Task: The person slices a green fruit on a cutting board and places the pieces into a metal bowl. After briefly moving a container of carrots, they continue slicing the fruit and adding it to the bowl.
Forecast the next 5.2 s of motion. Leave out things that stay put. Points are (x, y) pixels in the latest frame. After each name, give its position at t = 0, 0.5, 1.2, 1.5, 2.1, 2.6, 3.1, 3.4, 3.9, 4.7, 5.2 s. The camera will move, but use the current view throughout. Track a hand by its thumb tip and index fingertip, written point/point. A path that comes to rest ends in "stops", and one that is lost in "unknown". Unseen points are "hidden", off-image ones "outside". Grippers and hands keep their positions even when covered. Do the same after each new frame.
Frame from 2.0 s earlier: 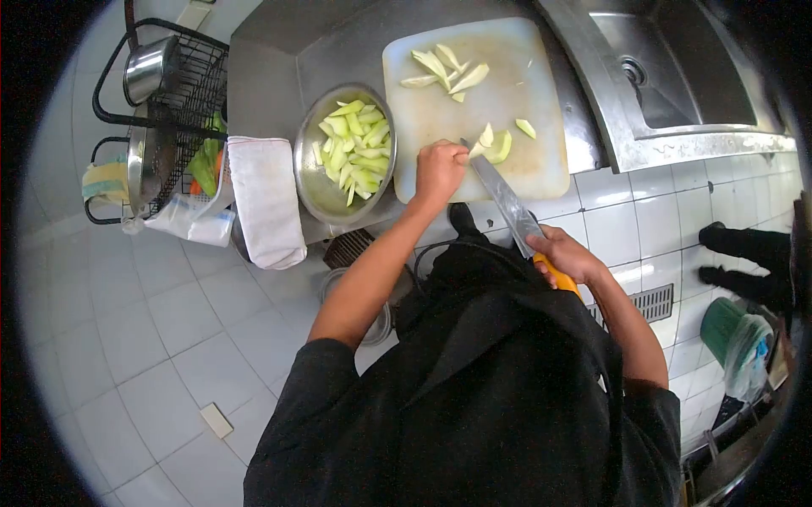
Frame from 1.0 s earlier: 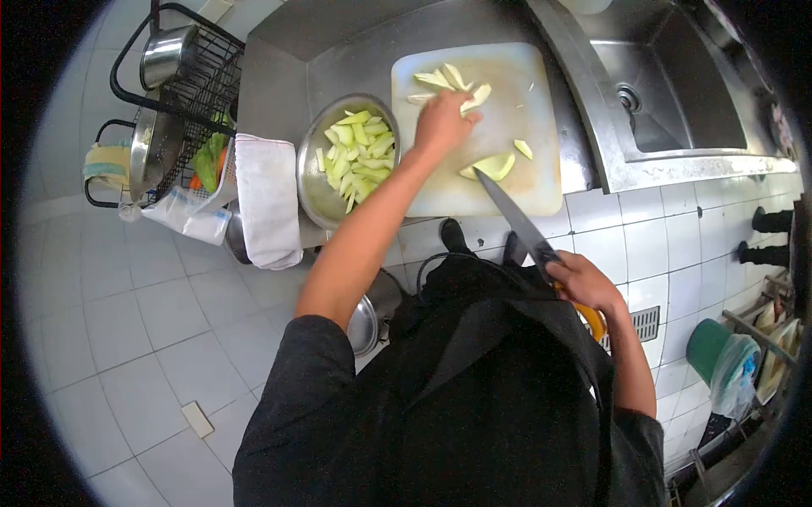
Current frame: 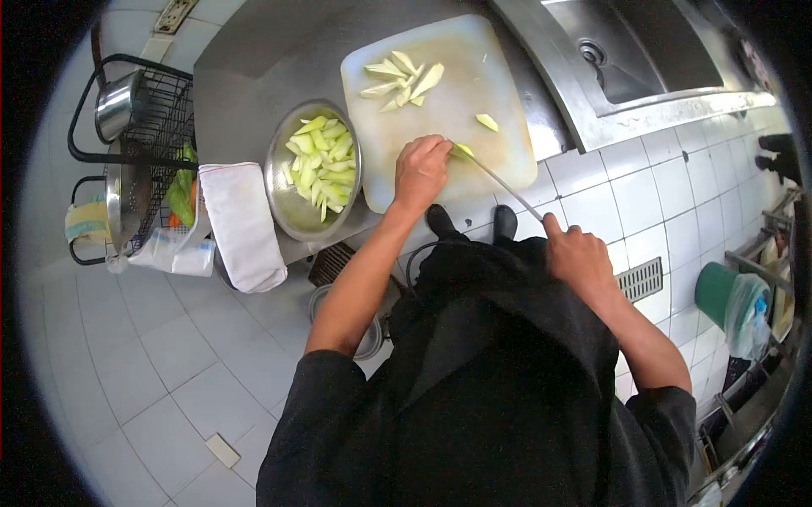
kitchen knife with yellow handle: (533, 212) (529, 220) (519, 199) (519, 193) (522, 210) (507, 187) (510, 199) (510, 201) (501, 187) (501, 202) (507, 186)
green fruit wedge: (457, 151) (455, 151) (448, 151) (449, 152) (451, 151) (444, 152) (442, 155) (442, 152) (438, 153) (432, 155) (430, 148)
rounded green fruit end slice: hidden hidden (474, 142) (496, 100) stops
light green fruit slice: hidden hidden hidden hidden hidden (454, 145) (465, 129) stops
left hand: (445, 156)/(449, 147) (445, 161)/(448, 153) (446, 164)/(446, 158) (443, 163)/(444, 155) (439, 162)/(444, 156) (441, 164)/(445, 158) (433, 166)/(439, 156) (430, 164)/(437, 155) (431, 166)/(441, 158) (419, 169)/(427, 158) (417, 158)/(424, 149)
right hand: (558, 239)/(557, 227) (550, 249)/(553, 233) (542, 226)/(540, 214) (544, 218)/(541, 207) (548, 238)/(547, 225) (535, 212)/(533, 204) (539, 226)/(535, 211) (539, 231)/(538, 219) (528, 213)/(526, 204) (530, 230)/(526, 214) (535, 213)/(533, 200)

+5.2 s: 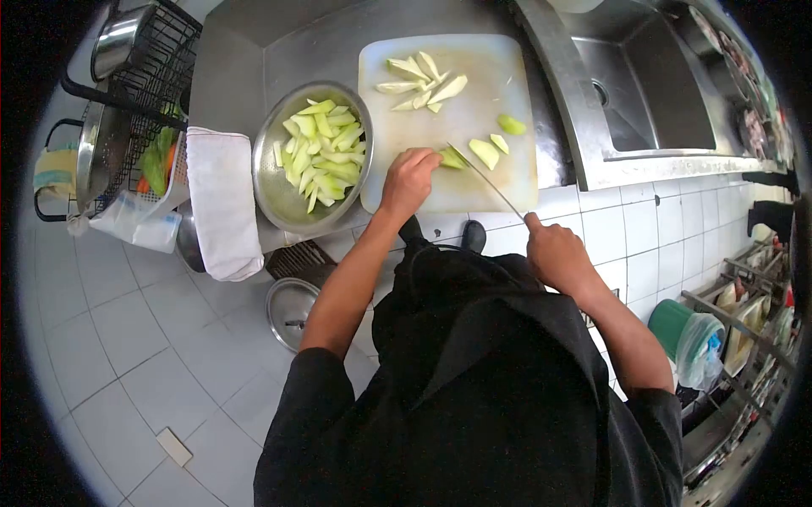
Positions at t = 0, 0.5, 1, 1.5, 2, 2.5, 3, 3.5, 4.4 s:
kitchen knife with yellow handle: (515, 210) (510, 217) (502, 217) (508, 220) (507, 216) (507, 219) (511, 227) (505, 224) (498, 203)
left hand: (429, 166)/(439, 158) (424, 163)/(431, 155) (436, 158)/(436, 152) (446, 168)/(449, 157) (440, 162)/(451, 153) (449, 163)/(450, 155) (455, 164)/(454, 155) (455, 166)/(455, 159) (449, 167)/(448, 162)
right hand: (539, 240)/(536, 227) (529, 248)/(528, 236) (520, 246)/(519, 231) (528, 253)/(527, 242) (526, 246)/(524, 235) (527, 252)/(525, 239) (531, 261)/(530, 248) (524, 253)/(522, 244) (511, 231)/(515, 221)

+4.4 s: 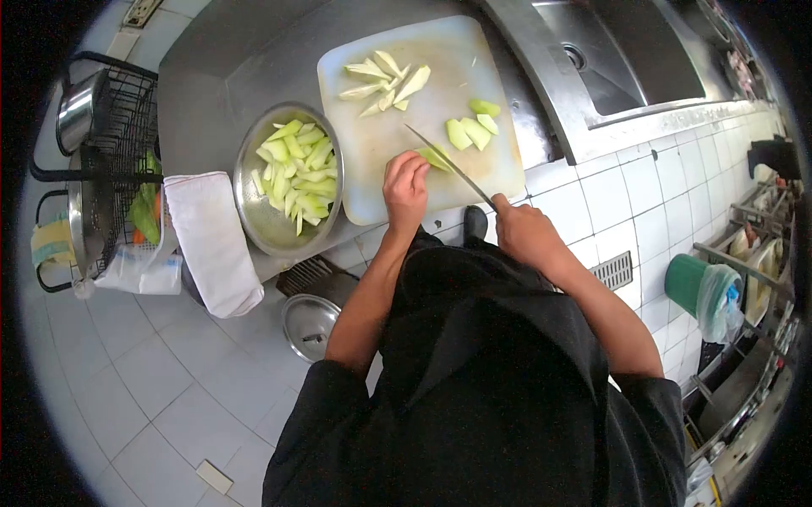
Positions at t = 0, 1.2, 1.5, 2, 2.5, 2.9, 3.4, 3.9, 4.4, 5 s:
kitchen knife with yellow handle: (482, 194) (485, 195) (484, 193) (479, 186) (482, 186) (509, 182) (552, 210) (552, 217) (542, 204) (544, 208)
green fruit wedge: (431, 158) (436, 150) (439, 150) (442, 151) (435, 151) (445, 141) stops
small pale green fruit offcut: (487, 123) (487, 123) (487, 123) (487, 123) (487, 123) (487, 123) (494, 125) (465, 98) (411, 112) (420, 106)
left hand: (424, 166)/(423, 161) (429, 153)/(426, 144) (428, 154)/(424, 145) (428, 151)/(426, 145) (430, 153)/(425, 146) (436, 160)/(432, 124) (488, 133)/(506, 106) (462, 93)/(465, 89) (387, 84)/(406, 78) (419, 125)/(415, 109)
right hand: (501, 221)/(503, 209) (503, 223)/(507, 215) (504, 223)/(507, 213) (503, 219)/(505, 206) (503, 215)/(503, 202) (520, 209)/(523, 206) (555, 234)/(556, 238) (557, 239)/(556, 243) (549, 232)/(548, 235) (549, 235)/(550, 239)

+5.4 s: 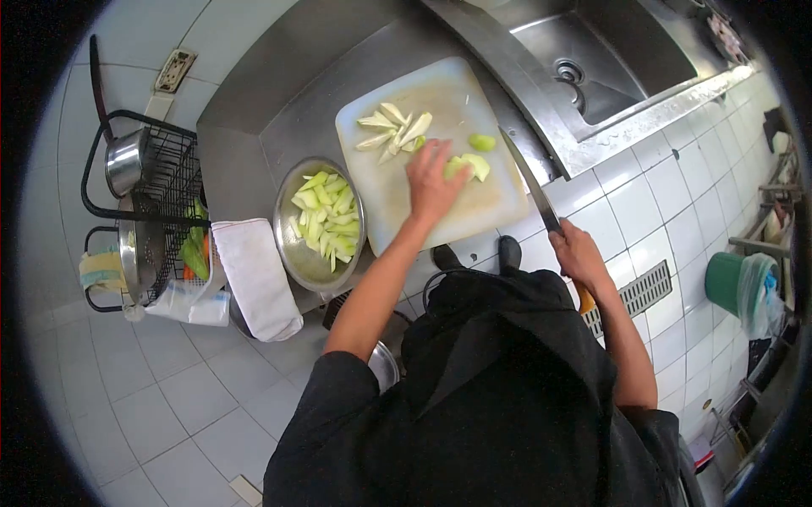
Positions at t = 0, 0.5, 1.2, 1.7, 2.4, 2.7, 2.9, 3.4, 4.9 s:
kitchen knife with yellow handle: (548, 214) (538, 203) (529, 220) (531, 224) (527, 219) (527, 213) (537, 207) (517, 224) (498, 247)
green fruit wedge: (453, 169) (465, 176) (308, 202) hidden hidden hidden hidden hidden hidden
rounded green fruit end slice: (482, 142) (482, 142) (482, 142) (463, 159) hidden hidden hidden hidden hidden
light green fruit slice: (478, 166) (478, 166) (478, 166) (478, 166) (429, 180) (355, 205) (306, 230) hidden hidden
left hand: (466, 167)/(451, 144) (471, 175)/(466, 165) (325, 194)/(306, 189) (460, 166)/(463, 154) (448, 194)/(445, 171) (371, 210)/(356, 195) (321, 229)/(299, 219) (324, 237)/(312, 222) (342, 239)/(309, 199)
right hand: (554, 234)/(561, 235) (547, 220)/(550, 223) (540, 243)/(544, 247) (541, 251)/(544, 255) (536, 245)/(538, 250) (538, 243)/(539, 242) (543, 239)/(545, 237) (518, 249)/(520, 250) (494, 269)/(501, 272)

